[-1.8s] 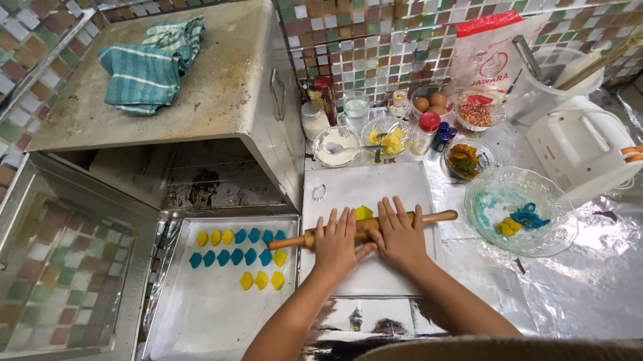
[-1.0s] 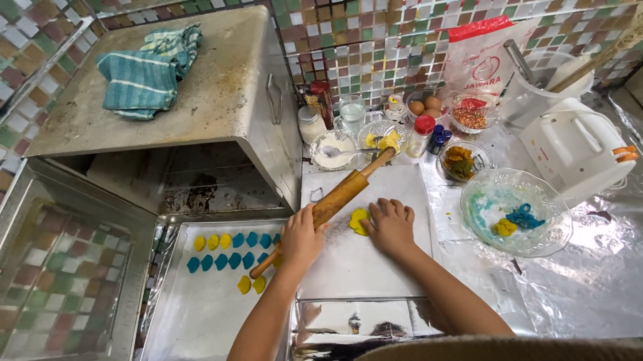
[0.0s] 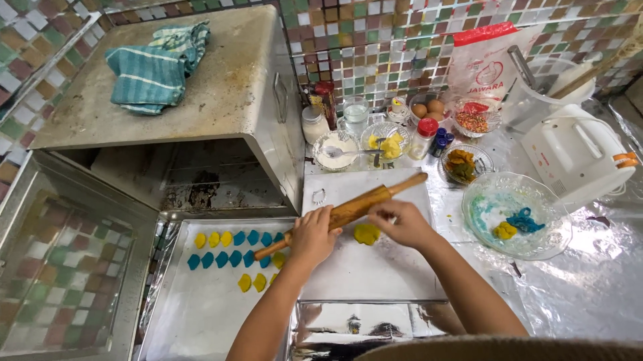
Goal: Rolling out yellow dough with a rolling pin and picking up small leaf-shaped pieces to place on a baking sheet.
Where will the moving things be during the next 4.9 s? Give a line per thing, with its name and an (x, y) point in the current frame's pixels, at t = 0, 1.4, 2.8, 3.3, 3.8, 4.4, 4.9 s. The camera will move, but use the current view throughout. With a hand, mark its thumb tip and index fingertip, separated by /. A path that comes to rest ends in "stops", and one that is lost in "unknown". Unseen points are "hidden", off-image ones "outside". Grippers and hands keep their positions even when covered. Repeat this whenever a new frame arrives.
wooden rolling pin: (342, 216) (359, 239) (357, 228) (359, 236) (361, 255) (358, 240) (357, 223)
left hand: (339, 231)/(329, 206) (356, 223)/(351, 206) (361, 204)/(346, 190) (364, 221)/(351, 205) (367, 265)/(353, 237) (362, 232)/(350, 209) (359, 195)/(347, 184)
right hand: (372, 220)/(372, 215) (383, 222)/(387, 206) (374, 201)/(384, 182) (378, 219)/(385, 198) (384, 265)/(391, 233) (374, 226)/(384, 202) (372, 192)/(381, 177)

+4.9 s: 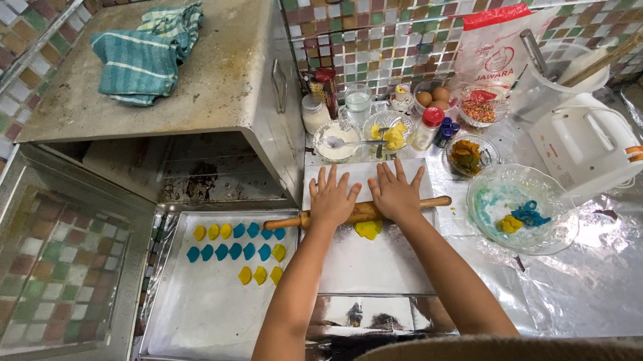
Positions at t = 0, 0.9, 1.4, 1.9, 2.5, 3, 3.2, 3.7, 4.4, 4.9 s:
wooden rolling pin: (358, 213) (364, 248) (357, 222) (356, 212) (362, 235) (357, 227) (341, 207) (333, 197) (328, 194) (328, 194)
small metal leaf-shaped cookie cutter: (318, 187) (318, 187) (318, 187) (318, 187) (318, 187) (318, 187) (318, 187) (321, 183) (324, 179) (346, 198)
left hand: (359, 184)/(347, 173) (377, 269)/(361, 234) (368, 212)/(350, 191) (367, 193)/(347, 176) (382, 254)/(357, 217) (350, 239)/(353, 213) (341, 221)/(336, 195) (332, 187)/(325, 179) (319, 180)/(315, 178) (353, 182)/(354, 182)
right hand: (373, 182)/(382, 165) (384, 263)/(393, 231) (372, 206)/(381, 183) (370, 187)/(378, 167) (379, 241)/(386, 211) (388, 250)/(398, 222) (385, 250)/(391, 223) (381, 254)/(388, 227) stops

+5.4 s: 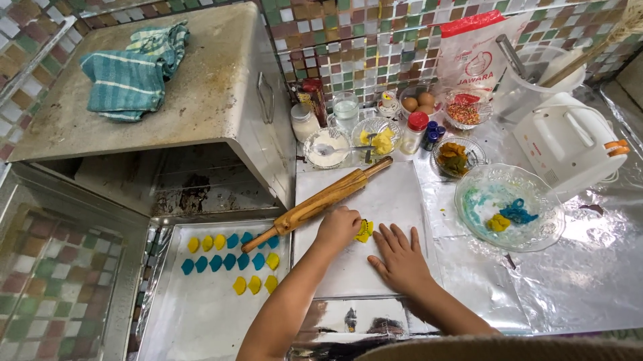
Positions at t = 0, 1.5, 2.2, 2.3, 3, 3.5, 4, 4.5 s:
wooden rolling pin: (320, 203) (320, 203) (320, 204) (319, 204) (319, 204) (352, 222) (358, 226) (359, 230)
left hand: (357, 220)/(357, 221) (328, 215)/(315, 192) (328, 215)/(315, 191) (328, 214)/(315, 190) (327, 214)/(314, 192) (352, 237)/(349, 210) (358, 242)/(354, 214) (345, 214)/(336, 207)
right hand: (371, 259)/(378, 232) (369, 242)/(363, 229) (372, 240)/(364, 231) (373, 240)/(364, 231) (375, 232)/(373, 223) (379, 201)/(389, 183) (367, 199)/(377, 180) (369, 204)/(376, 185)

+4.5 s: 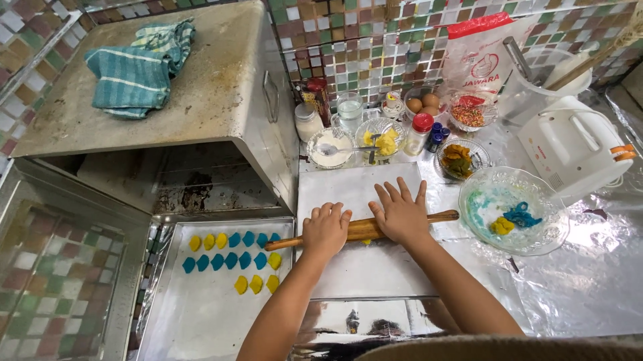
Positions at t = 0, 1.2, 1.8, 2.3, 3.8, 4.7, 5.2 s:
left hand: (348, 214)/(339, 207) (345, 200)/(337, 194) (350, 225)/(339, 213) (349, 211)/(337, 201) (345, 205)/(333, 199) (351, 222)/(340, 212) (347, 220)/(332, 230)
right hand: (373, 204)/(379, 185) (366, 188)/(375, 173) (369, 217)/(379, 196) (368, 198)/(378, 185) (366, 187)/(375, 177) (370, 216)/(378, 197) (379, 214)/(382, 199)

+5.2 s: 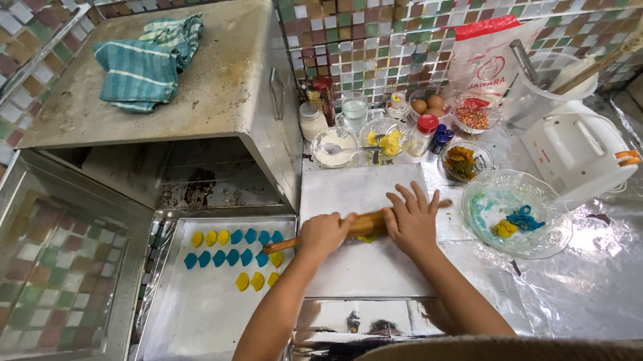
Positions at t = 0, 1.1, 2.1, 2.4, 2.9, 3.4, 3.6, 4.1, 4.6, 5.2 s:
wooden rolling pin: (357, 226) (339, 201) stops
piece of yellow dough: (366, 236) (368, 229) (371, 223) (373, 223) (379, 228) (372, 243) stops
yellow leaf-shaped dough cutout: hidden hidden hidden hidden hidden (371, 228) (370, 230) (354, 232) (236, 268) (230, 278)
left hand: (354, 216)/(337, 227) (350, 210)/(352, 205) (365, 223)/(367, 215) (366, 223)/(364, 215) (376, 239)/(377, 234) (366, 229)/(369, 223) (365, 229)/(368, 224) (347, 230)/(350, 226) (230, 264)/(230, 266) (224, 273)/(224, 273)
right hand: (387, 211)/(390, 197) (374, 239)/(380, 223) (376, 229)/(378, 220) (378, 224)/(379, 217) (380, 222)/(379, 215) (378, 226)/(374, 218) stops

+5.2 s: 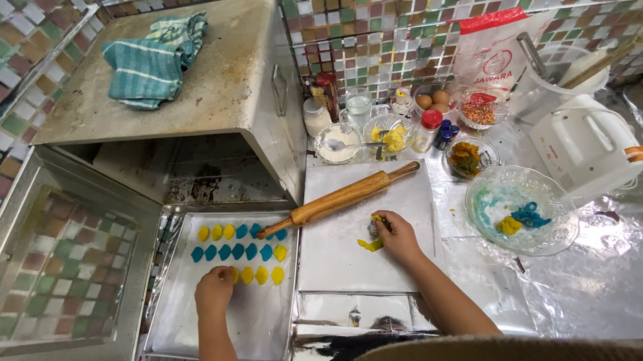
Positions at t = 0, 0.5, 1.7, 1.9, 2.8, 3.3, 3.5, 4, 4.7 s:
piece of yellow dough: (373, 244) (373, 242) (370, 245) (366, 245) (375, 225) (371, 212) stops
left hand: (228, 269)/(227, 270) (317, 250)/(311, 242) (351, 250)/(348, 241) (357, 250)/(356, 242) (370, 235)/(370, 217) (369, 216)/(368, 209) (368, 220)/(372, 207) (377, 227)/(369, 207) (375, 220)/(374, 204)
right hand: (377, 223)/(373, 217) (376, 220)/(376, 213) (376, 254)/(375, 239) (379, 253)/(373, 241) (379, 236)/(378, 217) (375, 217)/(372, 209) (374, 216)/(372, 206) (382, 214)/(376, 210) (382, 216)/(377, 210)

